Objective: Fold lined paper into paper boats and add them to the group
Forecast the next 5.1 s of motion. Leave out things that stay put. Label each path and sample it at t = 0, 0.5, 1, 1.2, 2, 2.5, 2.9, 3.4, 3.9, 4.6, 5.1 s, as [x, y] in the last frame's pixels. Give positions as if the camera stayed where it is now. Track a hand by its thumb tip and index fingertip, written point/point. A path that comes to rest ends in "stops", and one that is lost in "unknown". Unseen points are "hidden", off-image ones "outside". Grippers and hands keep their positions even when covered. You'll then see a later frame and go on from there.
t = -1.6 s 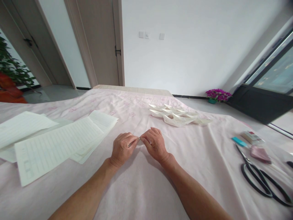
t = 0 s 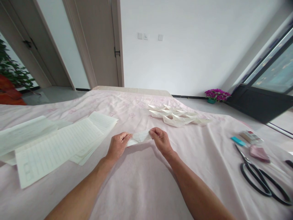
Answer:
lined paper boat: [140, 138] [139, 137] [141, 145] [137, 142] [140, 147] [140, 148] [140, 143] [139, 133] [139, 134] [138, 137] [137, 138]
left hand: [132, 135]/[130, 142] [130, 133]/[126, 145] [144, 143]/[144, 137] [138, 137]/[141, 139] [141, 144]/[146, 144] [141, 145]/[145, 146] [137, 135]/[142, 136] [123, 126]/[132, 127] [134, 134]/[135, 133] [130, 131]/[130, 134] [126, 133]/[128, 132]
right hand: [151, 131]/[152, 136] [151, 131]/[152, 137] [149, 128]/[146, 133] [148, 128]/[145, 129] [148, 133]/[145, 131] [149, 133]/[147, 135] [152, 131]/[151, 133] [153, 131]/[153, 135] [151, 135]/[151, 135] [149, 135]/[149, 132] [149, 137]/[147, 136]

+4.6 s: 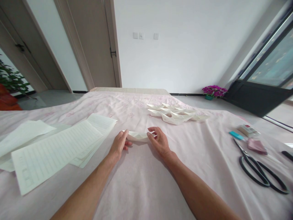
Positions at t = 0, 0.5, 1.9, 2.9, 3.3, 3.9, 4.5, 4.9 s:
left hand: [130, 131]/[130, 134] [126, 133]/[128, 133] [137, 138]/[134, 125] [138, 136]/[137, 137] [137, 136]/[136, 138] unknown
right hand: [149, 134]/[148, 131] [149, 136]/[147, 135] [144, 136]/[146, 138] [142, 139]/[143, 141] [139, 143]/[140, 144] [142, 135]/[141, 136] [144, 137]/[142, 137] [145, 136]/[141, 136]

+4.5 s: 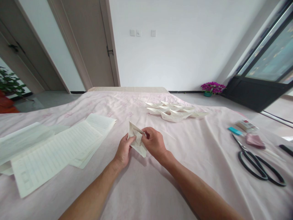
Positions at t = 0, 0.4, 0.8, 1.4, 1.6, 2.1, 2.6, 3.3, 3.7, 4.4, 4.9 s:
left hand: [137, 137]/[138, 133] [137, 142]/[136, 139] [135, 136]/[135, 137] [134, 136]/[136, 136] [133, 134]/[137, 135] [133, 132]/[139, 133] [133, 131]/[137, 132] [134, 132]/[136, 133] [131, 129]/[133, 126] [129, 132]/[132, 135] [127, 133]/[130, 134]
right hand: [143, 135]/[141, 136] [144, 134]/[141, 134] [144, 136]/[140, 135] [142, 139]/[137, 134] [142, 139]/[136, 134] [140, 137]/[136, 133] [141, 136]/[137, 132] [141, 136]/[136, 134] [146, 136]/[142, 140] [137, 150]/[139, 147] [140, 144]/[143, 143]

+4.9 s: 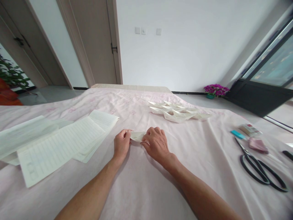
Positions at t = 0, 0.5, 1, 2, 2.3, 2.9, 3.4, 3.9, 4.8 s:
lined paper boat: [138, 137] [140, 135] [141, 134] [148, 134] [146, 133] [149, 133] [186, 129] [205, 129] [200, 122]
left hand: [130, 131]/[133, 132] [131, 131]/[133, 133] [137, 135]/[135, 131] [137, 138]/[138, 138] [135, 136]/[135, 136] [136, 136]/[136, 131] [135, 135]/[136, 131] [137, 138]/[138, 137] [137, 138]/[138, 138]
right hand: [143, 142]/[145, 141] [145, 140]/[147, 135] [149, 137]/[150, 137] [163, 138]/[158, 132] [163, 135]/[159, 131] [167, 133]/[165, 134] [206, 132]/[204, 133] [225, 133]/[222, 133] [220, 127]/[218, 126]

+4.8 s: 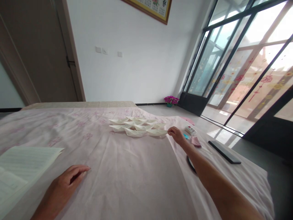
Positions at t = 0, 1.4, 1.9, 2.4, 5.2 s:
left hand: [85, 172]/[88, 171] [86, 172]/[88, 171] [86, 172]/[88, 171] [86, 172]/[88, 171] outside
right hand: [170, 133]/[169, 133] [168, 132]/[166, 128] [168, 131]/[166, 128] [167, 131]/[165, 127] [110, 178]/[101, 178]

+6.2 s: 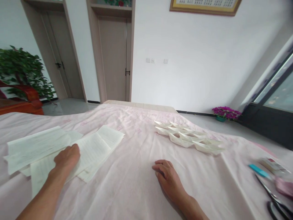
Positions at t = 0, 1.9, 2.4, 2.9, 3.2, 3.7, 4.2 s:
lined paper sheet: [39, 145] hidden hidden [105, 160] [115, 155] [138, 141] [137, 142]
right hand: [160, 174]/[153, 170] [160, 174]/[154, 170] [160, 175]/[154, 170] [159, 173]/[153, 170] [157, 177]/[152, 163] [155, 171]/[158, 151] unknown

